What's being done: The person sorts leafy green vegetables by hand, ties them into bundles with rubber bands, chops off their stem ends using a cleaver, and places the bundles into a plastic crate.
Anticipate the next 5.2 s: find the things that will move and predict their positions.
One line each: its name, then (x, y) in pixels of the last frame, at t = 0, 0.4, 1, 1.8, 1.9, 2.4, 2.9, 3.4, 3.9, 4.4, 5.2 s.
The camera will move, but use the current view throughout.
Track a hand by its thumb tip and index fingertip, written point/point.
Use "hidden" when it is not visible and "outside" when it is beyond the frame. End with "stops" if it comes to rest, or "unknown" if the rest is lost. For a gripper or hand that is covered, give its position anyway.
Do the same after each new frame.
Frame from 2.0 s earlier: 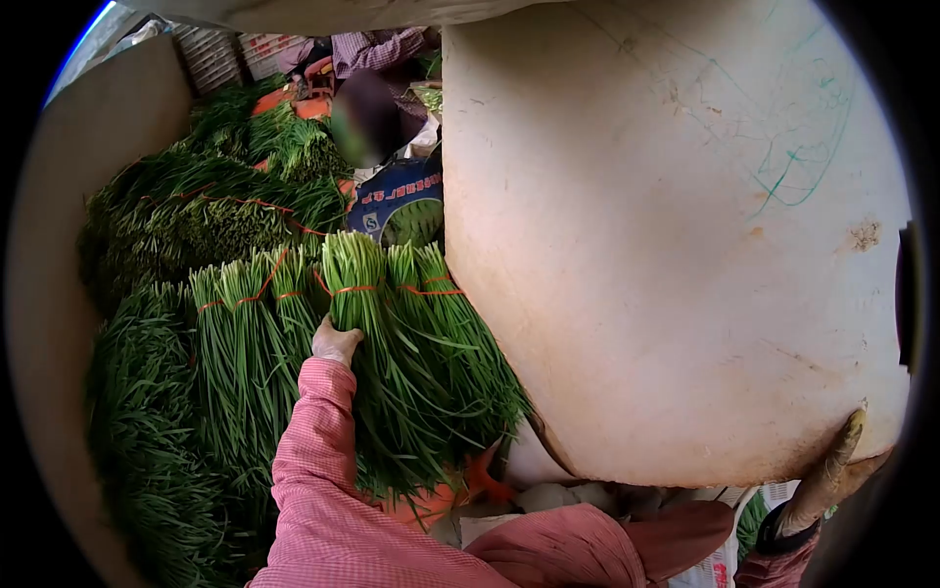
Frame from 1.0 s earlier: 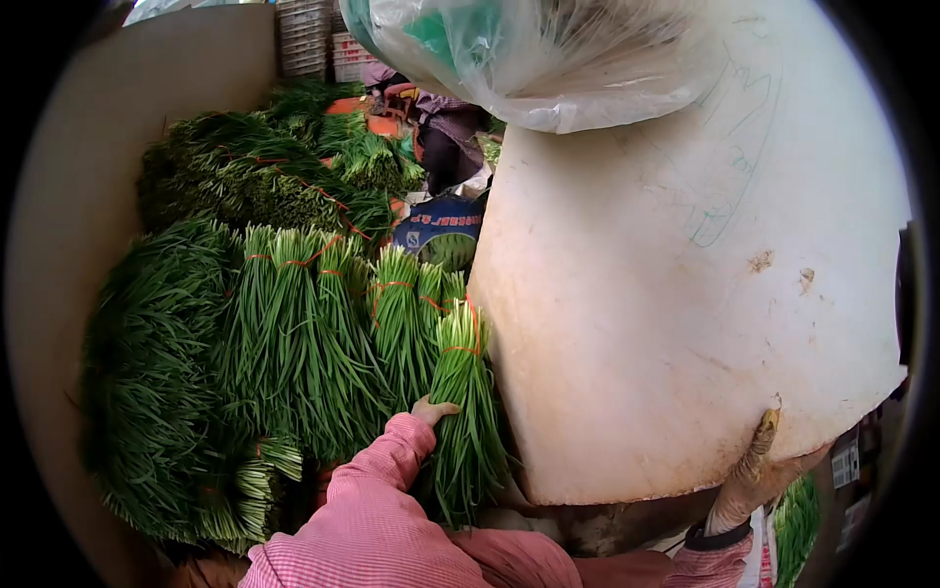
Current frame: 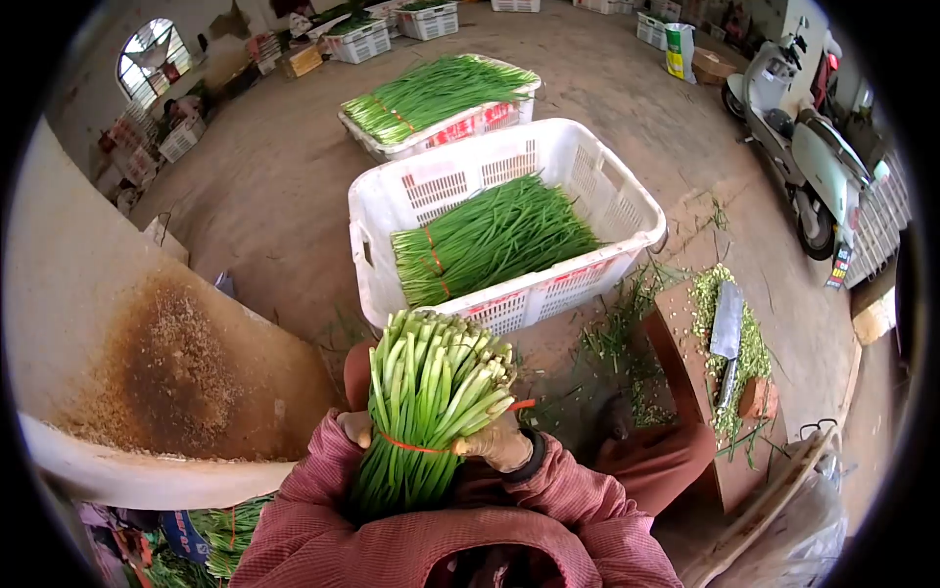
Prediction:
bundle of green chives tied with a red band: (423, 412) (498, 425) (579, 373) (677, 297) (678, 300) (680, 300) (672, 299) (661, 299) (663, 298) (688, 335) (659, 308)
steel cleaver: (726, 332) (726, 332) (726, 332) (743, 319) (735, 321) (738, 319) (743, 344) (729, 321) (721, 312) (754, 318) (717, 309)
left hand: (365, 452)/(430, 396) (448, 463)/(483, 405) (537, 442)/(553, 313) (704, 337)/(721, 297) (700, 343)/(718, 301) (705, 346)/(709, 306) (706, 345)/(709, 311) (703, 345)/(710, 315) (706, 341)/(712, 309) (707, 331)/(707, 283) (701, 354)/(705, 321)
right hand: (462, 449)/(443, 365) (632, 323)/(613, 332) (602, 427)/(593, 341) (723, 366)/(736, 352) (727, 372)/(746, 356) (736, 354)/(734, 354) (743, 383)/(740, 382) (727, 355)/(725, 367) (719, 341)/(719, 352) (751, 358)/(751, 360) (715, 346)/(715, 351)

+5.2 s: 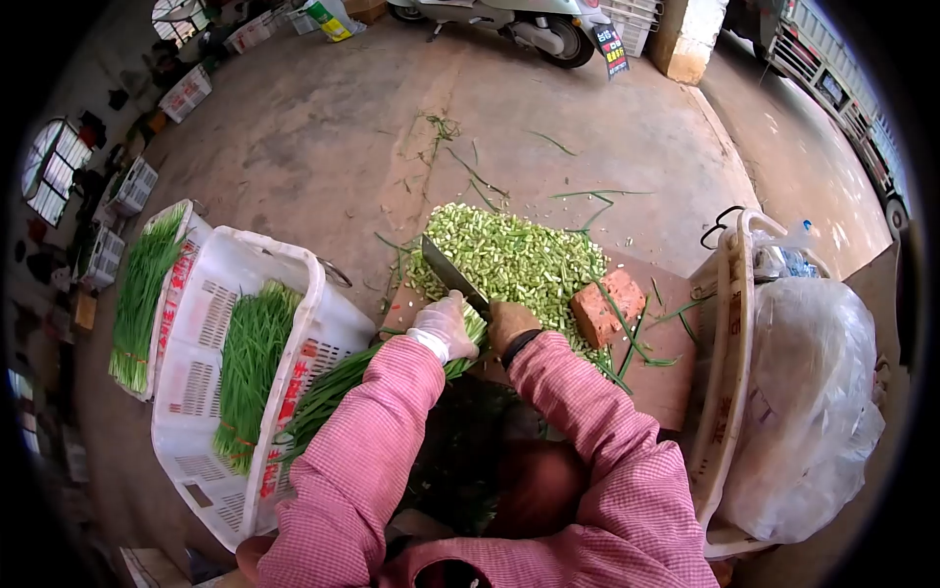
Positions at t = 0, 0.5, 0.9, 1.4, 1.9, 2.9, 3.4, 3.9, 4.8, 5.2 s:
bundle of green chives tied with a red band: (374, 365) (383, 441) outside outside outside hidden (182, 568) outside outside outside
steel cleaver: (454, 279) (480, 281) stops
left hand: (470, 354)/(449, 307) (391, 460)/(331, 354) unknown
right hand: (487, 319)/(496, 318) (409, 478)/(417, 380) outside/(220, 585) outside (248, 577)/(231, 496) unknown

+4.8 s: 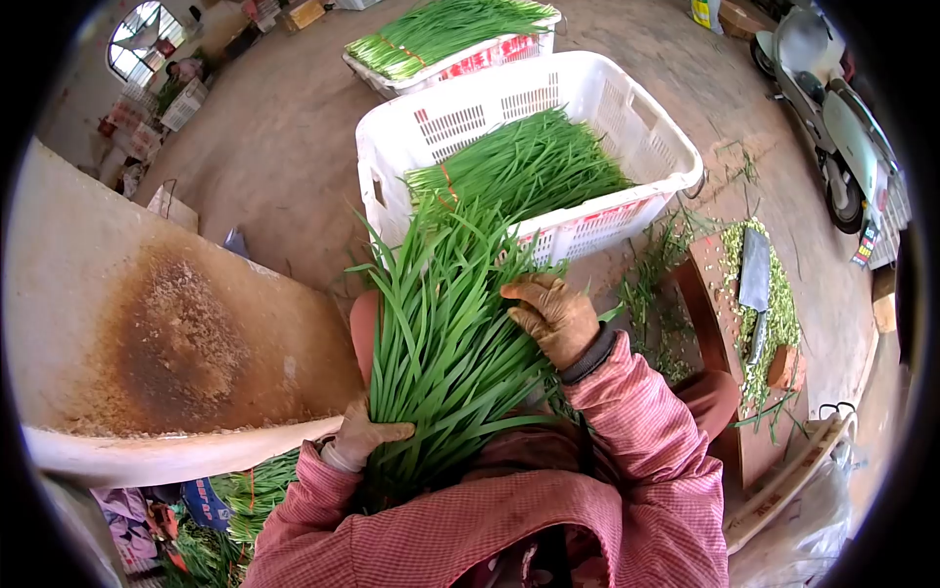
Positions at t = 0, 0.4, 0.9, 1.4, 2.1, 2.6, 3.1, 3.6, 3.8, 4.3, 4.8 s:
bundle of green chives tied with a red band: (444, 360) (449, 359) (454, 360) (453, 367) (480, 359) (490, 362) (482, 369) (471, 367) (466, 369) (354, 309) (365, 319)
left hand: (415, 431)/(411, 392) (418, 435)/(411, 389) (422, 436)/(413, 392) (427, 440)/(411, 389) (435, 449)/(418, 397) (440, 449)/(421, 396) (441, 446)/(425, 392) (442, 442)/(426, 392) (441, 444)/(425, 396) (340, 300)/(349, 268) (301, 311)/(359, 285)
right hand: (516, 315)/(505, 290) (580, 264)/(576, 253) (537, 293)/(533, 284) (501, 293)/(507, 283) (542, 209)/(529, 208) (561, 202)/(543, 198) (522, 212)/(524, 232) (481, 395)/(462, 373) (464, 395)/(461, 380) (455, 431)/(449, 356) (415, 416)/(388, 370)

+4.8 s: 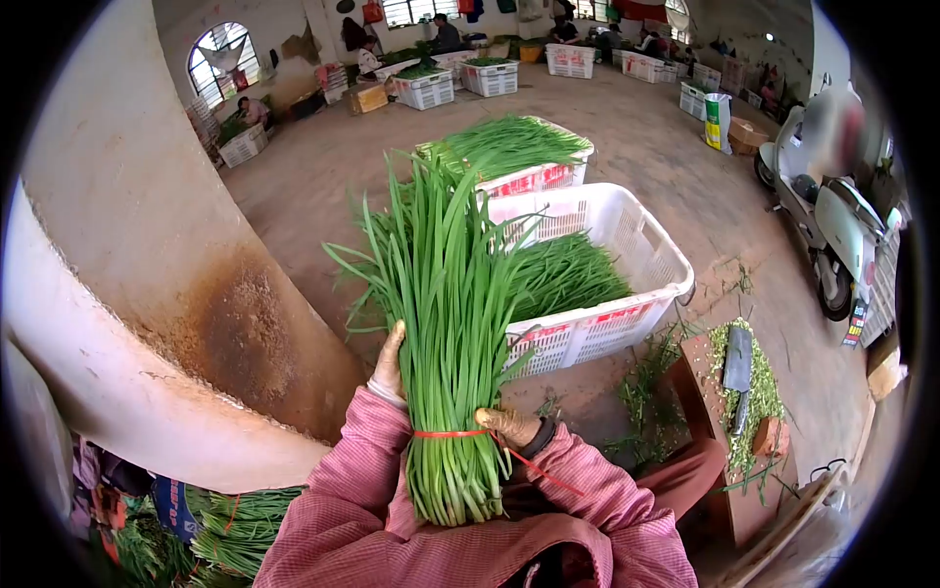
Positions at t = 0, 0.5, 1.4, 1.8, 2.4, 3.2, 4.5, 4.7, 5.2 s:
bundle of green chives tied with a red band: (448, 345) (452, 295) (477, 376) (488, 384) (482, 389) (475, 392) (477, 399) (482, 396) (482, 406)
left hand: (402, 329)/(440, 327) (430, 304)/(432, 285) (458, 418)/(459, 392) (444, 404)/(445, 394) (458, 397)/(455, 381) (434, 389)/(440, 377) (444, 390)/(452, 379) (473, 419)/(465, 366) (458, 429)/(455, 381)
right hand: (479, 413)/(453, 389) (483, 317)/(487, 306) (506, 372)/(515, 357) (651, 425)/(674, 402) (498, 456)/(519, 392) (605, 407)/(612, 407) (531, 445)/(535, 417) (473, 455)/(480, 441) (573, 425)/(572, 413)

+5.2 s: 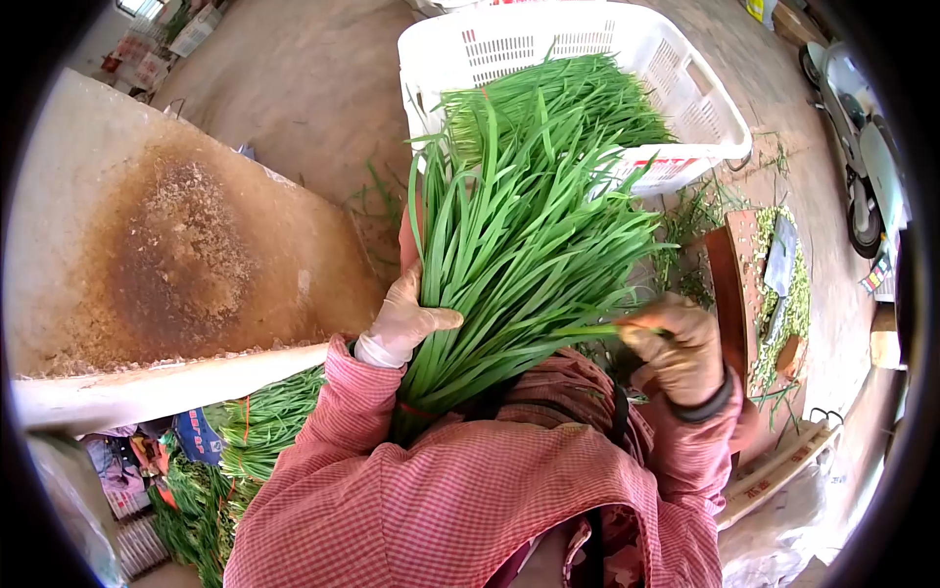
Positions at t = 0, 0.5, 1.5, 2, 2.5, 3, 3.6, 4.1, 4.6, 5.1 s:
bundle of green chives tied with a red band: (492, 287) (500, 284) (477, 204) (497, 140) (516, 159) (546, 166) (557, 177) (588, 193) (601, 190) (608, 188)
left hand: (459, 323)/(452, 250) (474, 330)/(467, 260) (425, 229)/(445, 191) (498, 234)/(473, 179) (483, 209)/(480, 194) (536, 230)/(528, 205) (539, 229)/(543, 218) (565, 232)/(565, 223) (584, 246)/(586, 229) (590, 240)/(593, 227)
right hand: (622, 339)/(623, 324) (574, 221)/(572, 194) (508, 344)/(503, 287) (491, 296)/(600, 181) (564, 235)/(586, 193) (590, 163)/(561, 108) (580, 150)/(586, 131) (615, 253)/(620, 226) (674, 158)/(659, 126) (654, 174)/(656, 151)

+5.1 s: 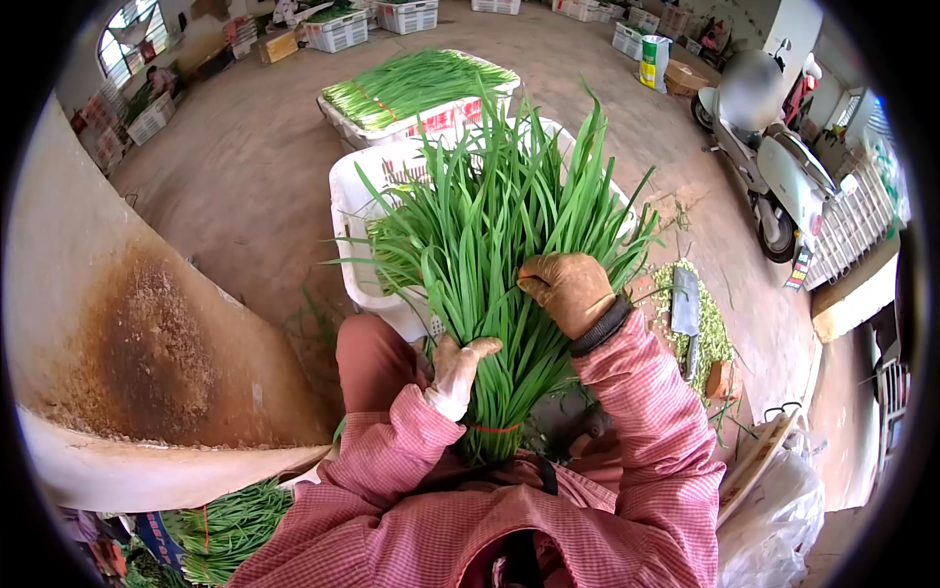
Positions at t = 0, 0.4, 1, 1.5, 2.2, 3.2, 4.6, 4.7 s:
bundle of green chives tied with a red band: (496, 294) (501, 292) (505, 290) (480, 278) (501, 155) (481, 114) (538, 132) (542, 156)
left hand: (486, 336)/(490, 326) (490, 341)/(488, 321) (489, 345)/(488, 326) (435, 270)/(444, 271) (400, 100)/(385, 113) (447, 107)/(471, 105) (347, 149)/(371, 145) (349, 169)/(372, 167)
right hand: (526, 276)/(525, 258) (535, 276)/(528, 251) (548, 284)/(537, 250) (563, 388)/(574, 322) (536, 139)/(514, 152) (700, 298)/(710, 293) (526, 157)/(568, 150) (532, 188)/(571, 177)

